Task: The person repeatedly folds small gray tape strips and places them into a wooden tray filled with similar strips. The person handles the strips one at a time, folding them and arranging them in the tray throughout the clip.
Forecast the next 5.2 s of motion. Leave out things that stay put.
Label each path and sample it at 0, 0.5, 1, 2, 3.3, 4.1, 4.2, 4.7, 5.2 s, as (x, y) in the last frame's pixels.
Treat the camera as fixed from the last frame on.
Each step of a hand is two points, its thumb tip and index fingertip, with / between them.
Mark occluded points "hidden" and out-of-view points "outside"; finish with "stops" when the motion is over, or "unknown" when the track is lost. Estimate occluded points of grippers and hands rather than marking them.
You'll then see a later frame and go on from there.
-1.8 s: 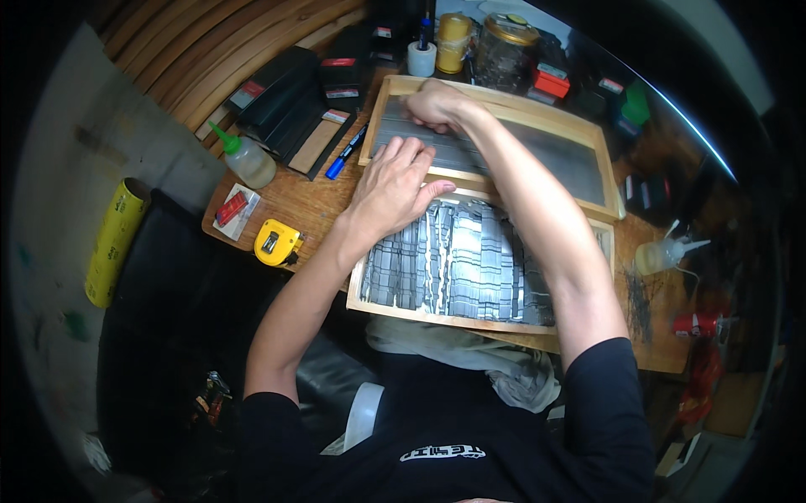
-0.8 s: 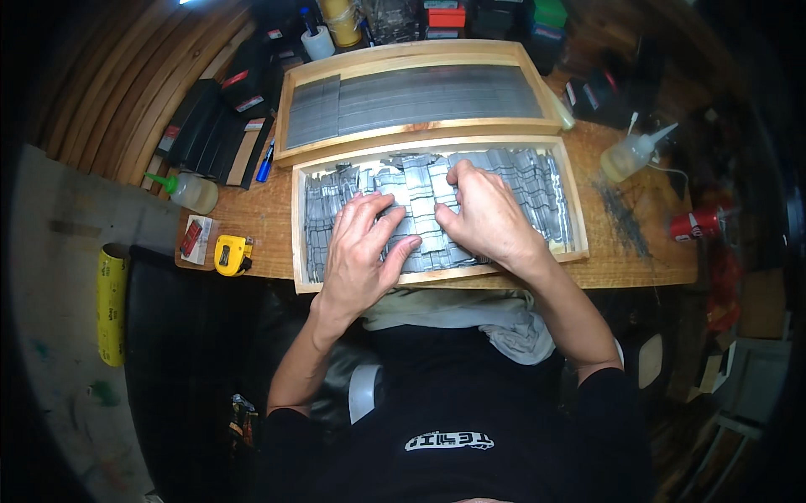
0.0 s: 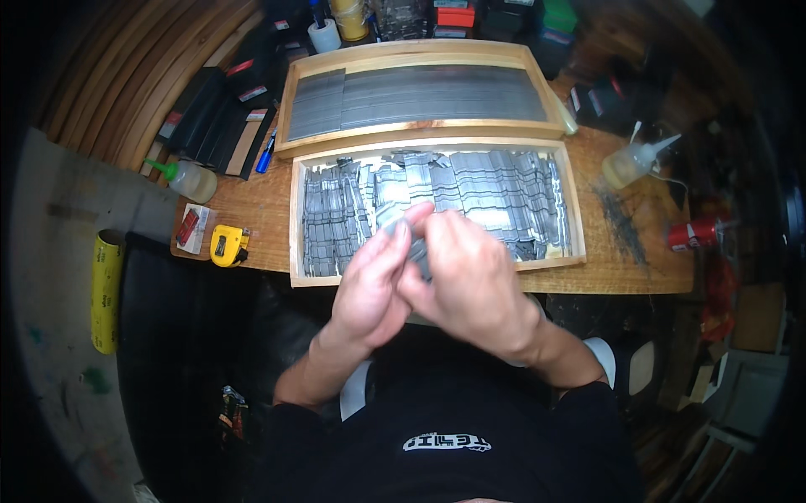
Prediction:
narrow gray tape strip: (418, 251) (446, 326) (493, 331) (496, 355) (494, 337) (500, 360) (495, 358) (508, 342) (529, 315)
white cloth rag: (509, 327) (509, 327) (509, 327) (509, 327) (515, 333) (520, 338) (517, 337) (543, 315) (543, 315)
left hand: (397, 223)/(429, 207) (443, 305)/(462, 282) (502, 316)/(504, 313) (507, 343)/(511, 328) (509, 330)/(509, 329) (514, 346)/(516, 345) (511, 352)/(512, 352) (518, 325)/(522, 329) (517, 302)/(538, 297)
right hand: (412, 257)/(424, 228) (479, 383)/(468, 373) (485, 381)/(487, 370) (611, 311)/(578, 303) (527, 327)/(533, 322) (512, 317)/(507, 321) (516, 308)/(510, 315) (512, 314)/(503, 323) (528, 317)/(537, 300)

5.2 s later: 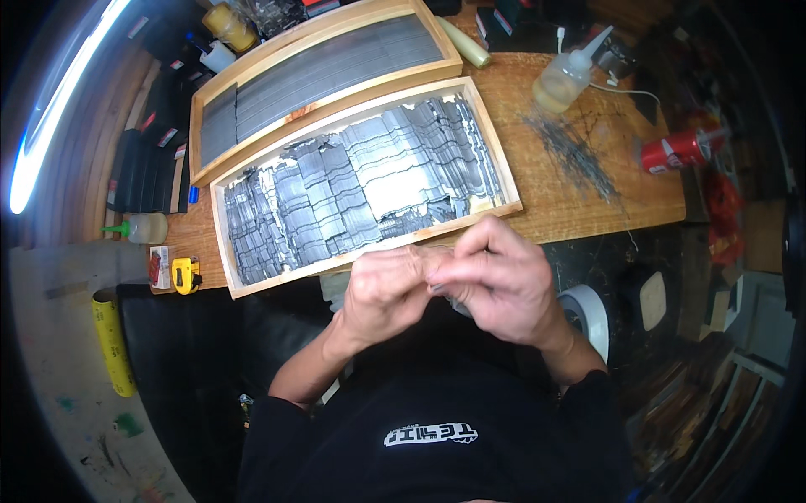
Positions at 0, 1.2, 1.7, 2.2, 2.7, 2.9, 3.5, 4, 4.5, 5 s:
narrow gray tape strip: (441, 289) (413, 309) (417, 305) (418, 305) (417, 306) (416, 305) (421, 294) (424, 278) (430, 268) (432, 312)
left hand: (435, 274)/(453, 266) (421, 310)/(427, 297) (422, 310)/(426, 295) (424, 312)/(426, 296) (424, 312)/(426, 296) (426, 311)/(426, 296) (429, 297)/(433, 283) (422, 271)/(431, 256) (425, 268)/(436, 248) (438, 290)/(445, 291)
right hand: (436, 294)/(433, 276) (412, 311)/(410, 301) (414, 307)/(419, 296) (418, 307)/(423, 300) (420, 305)/(422, 300) (420, 303)/(421, 297) (491, 260)/(493, 252) (417, 281)/(409, 260) (417, 274)/(413, 255) (431, 277)/(421, 278)

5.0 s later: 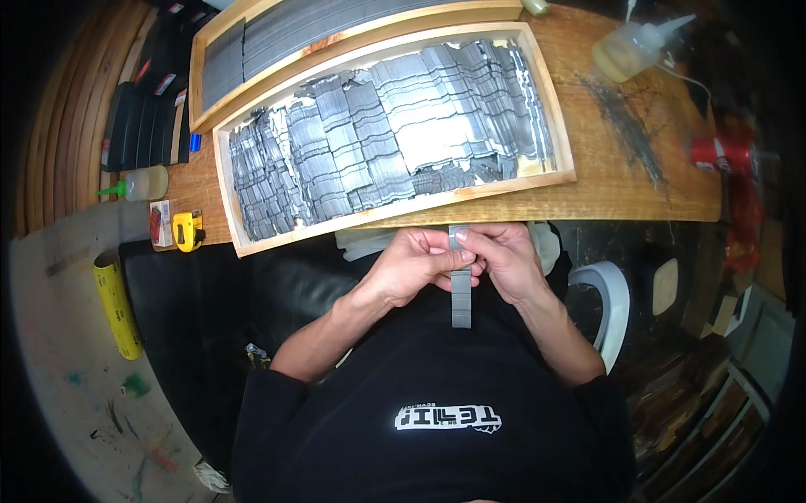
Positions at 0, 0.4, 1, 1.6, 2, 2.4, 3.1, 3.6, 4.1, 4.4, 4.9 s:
narrow gray tape strip: (460, 277) (438, 278) (439, 281) (442, 280) (444, 281) (445, 281) (441, 276) (453, 257) (472, 269) (534, 301) (500, 275)
left hand: (469, 254)/(476, 255) (453, 280)/(455, 266) (455, 280)/(452, 274) (457, 287)/(467, 274) (457, 288)/(468, 273) (449, 285)/(465, 273) (458, 287)/(462, 278) (456, 252)/(464, 247) (475, 272)/(478, 255) (504, 286)/(505, 229) (499, 233)/(508, 239)
right hand: (463, 238)/(451, 238) (444, 276)/(441, 267) (445, 288)/(439, 272) (443, 288)/(445, 278) (445, 288)/(447, 277) (445, 288)/(449, 279) (445, 279)/(450, 268) (469, 290)/(482, 275) (482, 290)/(495, 277) (512, 284)/(529, 283) (493, 312)/(513, 308)

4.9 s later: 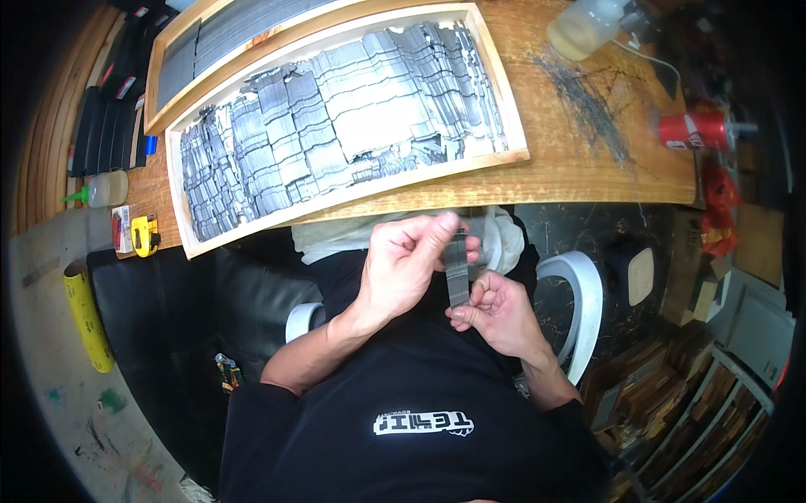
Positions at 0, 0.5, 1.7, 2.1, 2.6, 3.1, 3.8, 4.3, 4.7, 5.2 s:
narrow gray tape strip: (456, 268) (441, 263) (220, 54) (243, 29) (217, 35) (204, 41) (200, 47) stops
left hand: (449, 222)/(462, 229) (447, 243)/(453, 239) (183, 128)/(177, 104) (230, 128)/(204, 85) (245, 86)/(223, 57) (237, 73)/(215, 59) (309, 214)/(297, 162) (331, 230)/(317, 171) (337, 229)/(322, 172) (340, 227)/(325, 171)
right hand: (453, 308)/(474, 303) (441, 310)/(466, 302) (187, 6)/(198, 0) outside outside (216, 19)/(234, 22) (288, 62)/(282, 60) (303, 80)/(286, 69) (311, 69)/(317, 63) (295, 75)/(305, 67)

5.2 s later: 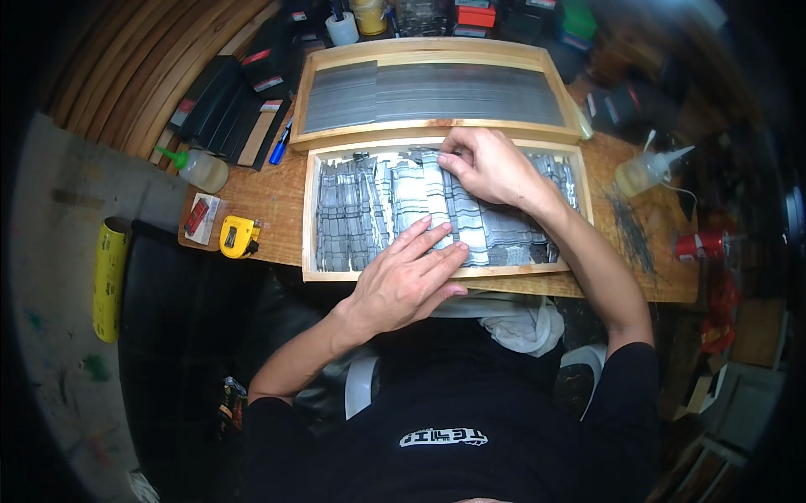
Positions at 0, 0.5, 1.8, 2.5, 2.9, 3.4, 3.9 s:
thin gray tape scrap: hidden (424, 168) (486, 178) (490, 179) (484, 171) (484, 167) (472, 166)
left hand: (463, 293)/(467, 248) (464, 185)/(458, 148) (449, 249)/(437, 230) (449, 248)/(445, 224) stops
right hand: (446, 160)/(451, 155) (434, 163)/(430, 161) (501, 179)/(497, 175) (506, 181)/(502, 179) (500, 173)/(496, 171) (499, 170)/(496, 170) (485, 170)/(483, 167)

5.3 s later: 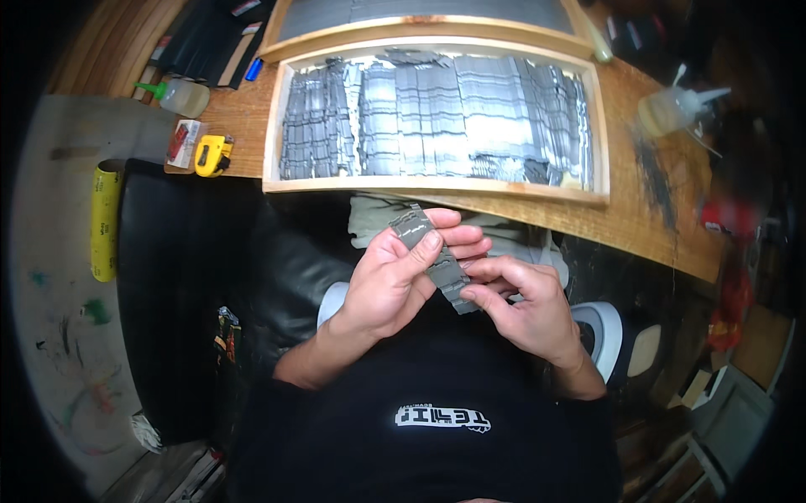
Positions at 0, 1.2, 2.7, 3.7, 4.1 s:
wide gray tape strip: (437, 260) (437, 263) (448, 289) (447, 258) (465, 279)
left hand: (432, 237)/(454, 213) (439, 241)/(444, 235) (470, 273)/(477, 270) (447, 232)/(453, 228) (474, 255)/(481, 248)
right hand: (466, 291)/(469, 280) (496, 327)/(489, 322) (481, 295)/(486, 292) (488, 306)/(483, 280) (483, 336)/(473, 322)

